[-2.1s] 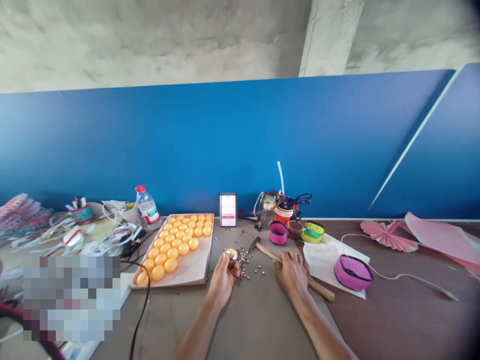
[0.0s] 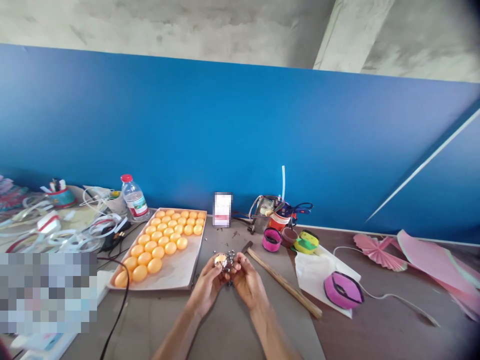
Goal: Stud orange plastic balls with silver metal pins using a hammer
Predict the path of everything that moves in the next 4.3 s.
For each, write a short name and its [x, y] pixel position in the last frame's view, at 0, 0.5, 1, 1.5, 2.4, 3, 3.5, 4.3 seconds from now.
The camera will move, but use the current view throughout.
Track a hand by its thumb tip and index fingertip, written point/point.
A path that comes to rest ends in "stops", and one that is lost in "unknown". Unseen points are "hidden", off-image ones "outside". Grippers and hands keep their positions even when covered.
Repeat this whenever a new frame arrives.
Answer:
right hand: [242, 257]/[240, 257] [238, 262]/[241, 258] [243, 258]/[240, 260] [238, 263]/[239, 261] [232, 266]/[234, 270] [230, 268]/[231, 271] stops

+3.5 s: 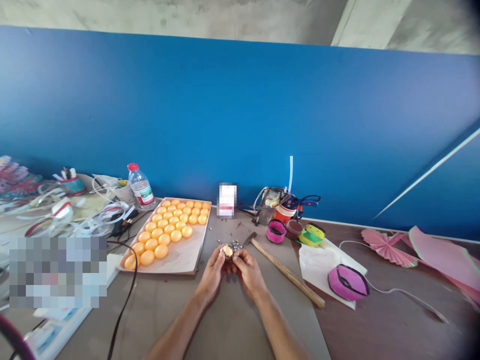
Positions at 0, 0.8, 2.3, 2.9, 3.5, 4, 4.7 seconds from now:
right hand: [234, 256]/[236, 260] [232, 256]/[237, 262] [244, 255]/[241, 257] [241, 253]/[237, 253] [238, 253]/[234, 252] [244, 252]/[238, 247] [238, 253]/[237, 254]

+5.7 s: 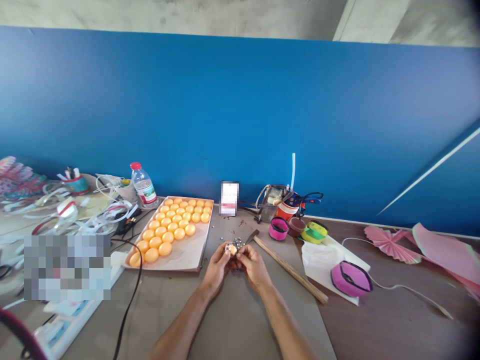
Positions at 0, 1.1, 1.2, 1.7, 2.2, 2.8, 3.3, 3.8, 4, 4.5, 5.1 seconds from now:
wooden-handled hammer: [286, 266] [286, 267] [286, 267] [262, 256] [261, 251] [286, 261] [286, 265] [285, 266] [286, 266] [283, 261] [283, 261]
orange ball studded with pins: [232, 249] [225, 245] stops
left hand: [231, 250]/[234, 245] [223, 246]/[228, 247] [223, 246]/[227, 247] [219, 243]/[223, 244] [217, 242]/[223, 246] [220, 243]/[224, 246] stops
right hand: [238, 254]/[241, 254] [268, 252]/[266, 244] [268, 250]/[266, 244] [255, 254]/[249, 247] [257, 251]/[251, 244] [271, 245]/[268, 240] [268, 250]/[265, 245] [260, 245]/[258, 239] [264, 245]/[260, 243] [249, 252]/[241, 247] [249, 251]/[245, 241]

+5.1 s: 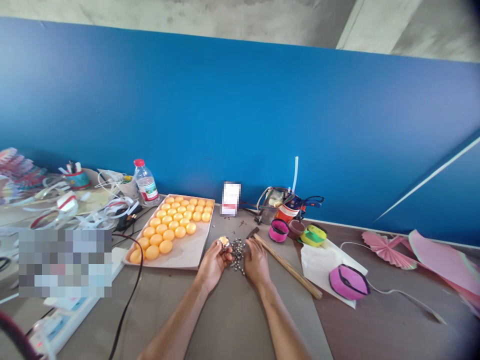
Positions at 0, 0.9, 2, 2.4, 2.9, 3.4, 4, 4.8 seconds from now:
orange ball studded with pins: [223, 242] [222, 241] [231, 246] [230, 245] [229, 244] [232, 247] [233, 250] [233, 251]
left hand: [222, 243]/[224, 245] [220, 242]/[223, 242] [230, 248]/[232, 245] [229, 247]/[231, 243] [227, 246]/[230, 245] [230, 248]/[233, 245] [231, 249]/[235, 245] [232, 251]/[235, 247]
right hand: [249, 251]/[245, 241] [244, 247]/[239, 240] [248, 246]/[249, 248] [247, 247]/[245, 248] [242, 254]/[237, 256] [242, 249]/[243, 253] [240, 251]/[240, 255] [237, 252]/[240, 256]

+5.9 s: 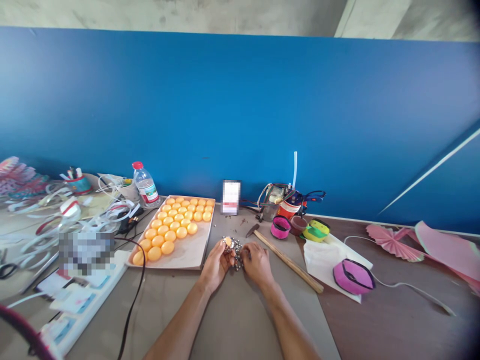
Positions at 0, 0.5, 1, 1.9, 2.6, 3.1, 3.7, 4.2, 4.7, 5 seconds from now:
wooden-handled hammer: [285, 258] [285, 258] [285, 258] [285, 258] [285, 258] [285, 258] [285, 258] [284, 258] [272, 249] [258, 250]
left hand: [225, 243]/[230, 246] [227, 245]/[231, 241] [227, 244]/[230, 240] [229, 246]/[231, 241] [231, 247]/[232, 240] [233, 250]/[231, 243] [231, 248]/[232, 243] [225, 245]/[229, 245] [221, 241]/[226, 242] [218, 240]/[224, 242]
right hand: [244, 252]/[242, 251] [244, 251]/[240, 253] [243, 248]/[240, 249] [237, 253]/[239, 252] [238, 251]/[237, 255] [238, 251]/[239, 254] [250, 243]/[249, 245] [270, 249]/[271, 240] [264, 243]/[262, 236] [254, 247]/[249, 242]

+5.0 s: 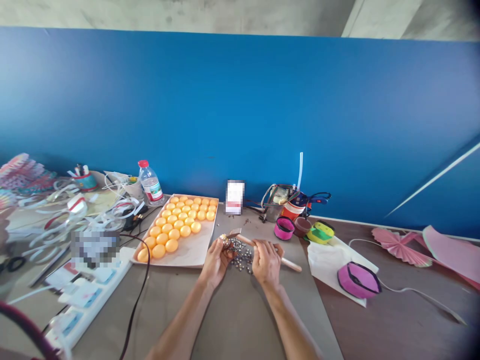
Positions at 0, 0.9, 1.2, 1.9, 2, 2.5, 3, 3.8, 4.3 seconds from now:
wooden-handled hammer: [263, 250] [279, 250] [285, 257] stops
orange ball studded with pins: [224, 240] [225, 239] [225, 241] [229, 242] [229, 242] [230, 243] [235, 245] stops
silver metal pin: hidden hidden hidden hidden hidden [252, 246] [242, 246] [240, 249] [240, 250]
left hand: [223, 239]/[228, 241] [222, 239]/[226, 235] [221, 239]/[225, 235] [225, 240]/[228, 236] [225, 241]/[229, 236] [227, 241]/[230, 236] [230, 243]/[234, 239] [234, 246]/[237, 242] [235, 247]/[237, 243]
right hand: [259, 248]/[253, 242] [269, 244]/[266, 237] [271, 248]/[267, 243] [251, 253]/[247, 255] [253, 252]/[247, 253] [253, 247]/[254, 249] [246, 249]/[245, 247] [241, 253]/[242, 255] [241, 252]/[243, 254]

